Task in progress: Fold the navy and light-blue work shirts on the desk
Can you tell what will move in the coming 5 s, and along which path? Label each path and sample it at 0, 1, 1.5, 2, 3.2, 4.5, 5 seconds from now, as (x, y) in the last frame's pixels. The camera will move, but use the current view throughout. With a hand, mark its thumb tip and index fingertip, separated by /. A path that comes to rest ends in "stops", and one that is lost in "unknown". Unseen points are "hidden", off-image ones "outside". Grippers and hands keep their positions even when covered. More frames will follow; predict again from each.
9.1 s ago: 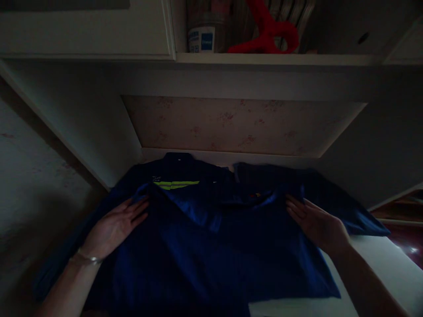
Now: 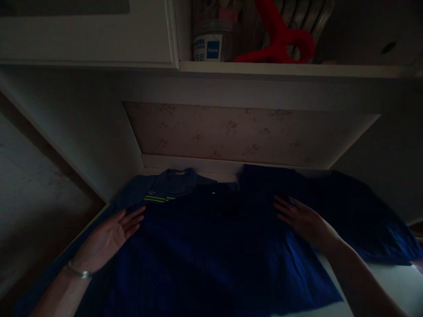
navy work shirt with reflective stripe: (215, 255) (222, 235) (263, 241) (321, 200) (308, 214) stops
light-blue work shirt with thin yellow stripes: (135, 198) (135, 198) (135, 198) (135, 198) (155, 250) (197, 266) (203, 258)
right hand: (292, 209)/(285, 196) (274, 211)/(274, 204) (303, 227)/(298, 217) (375, 192)/(388, 183) (244, 235)/(243, 224) (263, 203)/(273, 195) unknown

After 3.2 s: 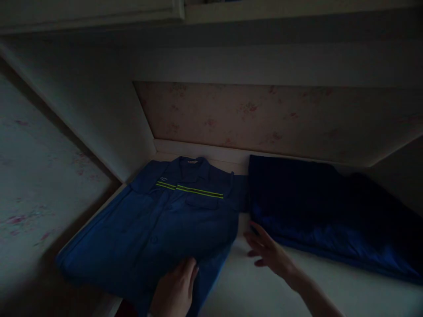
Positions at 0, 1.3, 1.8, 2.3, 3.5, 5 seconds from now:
light-blue work shirt with thin yellow stripes: (162, 233) (201, 252) (207, 245) (201, 236) (198, 248) hidden
right hand: (253, 232)/(252, 219) (277, 200)/(291, 193) unknown

